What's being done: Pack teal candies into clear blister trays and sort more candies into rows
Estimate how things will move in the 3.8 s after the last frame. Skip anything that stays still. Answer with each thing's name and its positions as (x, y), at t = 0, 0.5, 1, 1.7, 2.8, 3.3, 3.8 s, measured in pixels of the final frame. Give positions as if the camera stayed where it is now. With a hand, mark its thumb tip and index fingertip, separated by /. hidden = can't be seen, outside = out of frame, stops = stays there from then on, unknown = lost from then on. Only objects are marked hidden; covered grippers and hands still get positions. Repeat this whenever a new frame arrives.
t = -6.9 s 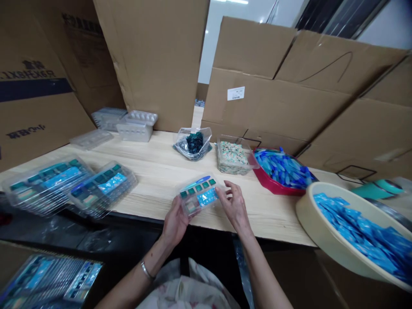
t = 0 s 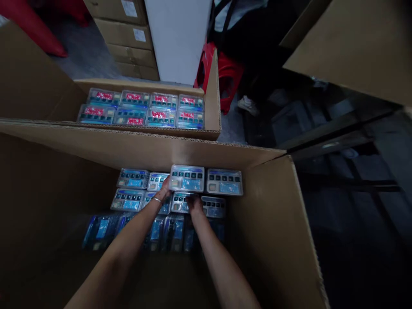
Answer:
left hand: (174, 173)/(177, 174) (161, 173)/(167, 176) (155, 248)/(164, 236) unknown

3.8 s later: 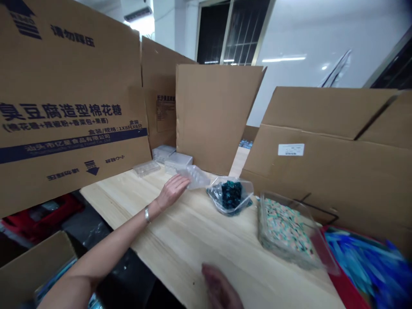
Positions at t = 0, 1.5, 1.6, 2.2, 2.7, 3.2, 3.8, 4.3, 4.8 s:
stack of empty clear blister trays: (192, 177) (161, 308) outside outside outside (162, 300) (127, 286) (121, 287) (116, 303)
single clear blister tray: hidden hidden hidden hidden hidden outside (166, 211) (145, 209) (145, 209)
left hand: (184, 189)/(192, 184) outside/(162, 247) outside/(162, 251) outside/(167, 257) outside/(165, 255) (170, 295)/(177, 266) (122, 279)/(139, 267) (126, 278)/(126, 244) unknown

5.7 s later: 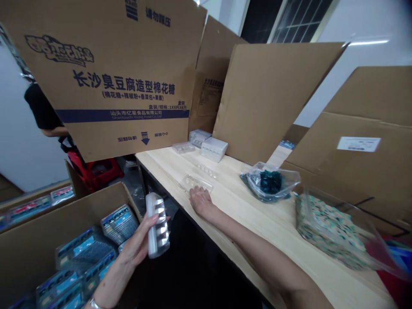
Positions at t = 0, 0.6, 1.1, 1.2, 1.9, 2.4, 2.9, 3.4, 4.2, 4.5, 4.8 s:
stack of empty clear blister trays: (157, 225) (161, 222) (166, 216) (168, 217) (179, 221) (161, 221) (168, 226) (167, 227) (182, 226) (184, 228) (187, 229)
single clear blister tray: (196, 185) (194, 177) (188, 173) (187, 178) stops
single clear blister tray: hidden hidden hidden hidden hidden (220, 188) (222, 180) (221, 191) stops
left hand: (159, 215)/(163, 210) (162, 213)/(165, 204) (169, 209)/(169, 196) (173, 209)/(168, 193) unknown
right hand: (192, 196)/(191, 193) (195, 180)/(203, 174) (184, 175)/(187, 171) (177, 189)/(177, 189) (184, 203)/(185, 204) (218, 191)/(215, 193) (205, 176)/(207, 170) (196, 178)/(198, 175) (185, 208)/(185, 209) (190, 208)/(189, 211) (193, 210)/(190, 212)

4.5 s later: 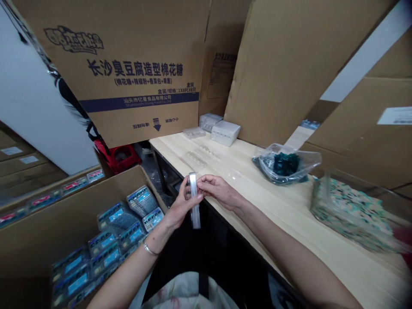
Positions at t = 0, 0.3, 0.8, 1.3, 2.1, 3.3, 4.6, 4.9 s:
stack of empty clear blister trays: (194, 201) (196, 202) (197, 203) (195, 201) (173, 204) (200, 207) (201, 210) (202, 211)
single clear blister tray: hidden hidden hidden (206, 202) (218, 178) (223, 178) stops
left hand: (200, 196)/(190, 177) (202, 196)/(193, 177) (204, 197)/(196, 178) (198, 193)/(202, 186) (176, 197)/(176, 187) (206, 201)/(202, 183) (208, 203)/(205, 184) (210, 206)/(206, 182)
right hand: (199, 184)/(198, 187) (202, 185)/(199, 187) (202, 186)/(200, 188) (206, 182)/(206, 186) (200, 183)/(197, 183) (207, 190)/(206, 195) (206, 189)/(206, 192) (210, 184)/(206, 190)

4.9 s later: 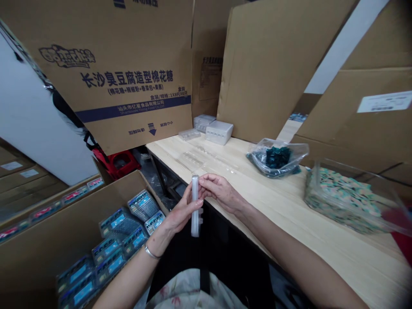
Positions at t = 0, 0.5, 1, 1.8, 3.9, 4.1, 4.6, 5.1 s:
stack of empty clear blister trays: (195, 206) (196, 207) (197, 208) (195, 209) (205, 210) (204, 210) (202, 209) (215, 216)
single clear blister tray: hidden hidden hidden hidden hidden hidden (216, 210) (221, 219)
right hand: (201, 180)/(198, 186) (202, 179)/(201, 184) (203, 180)/(202, 184) (201, 183)/(202, 185) (209, 193)/(209, 196) (210, 192)/(210, 195) (219, 189)/(219, 193) (218, 196)/(219, 198)

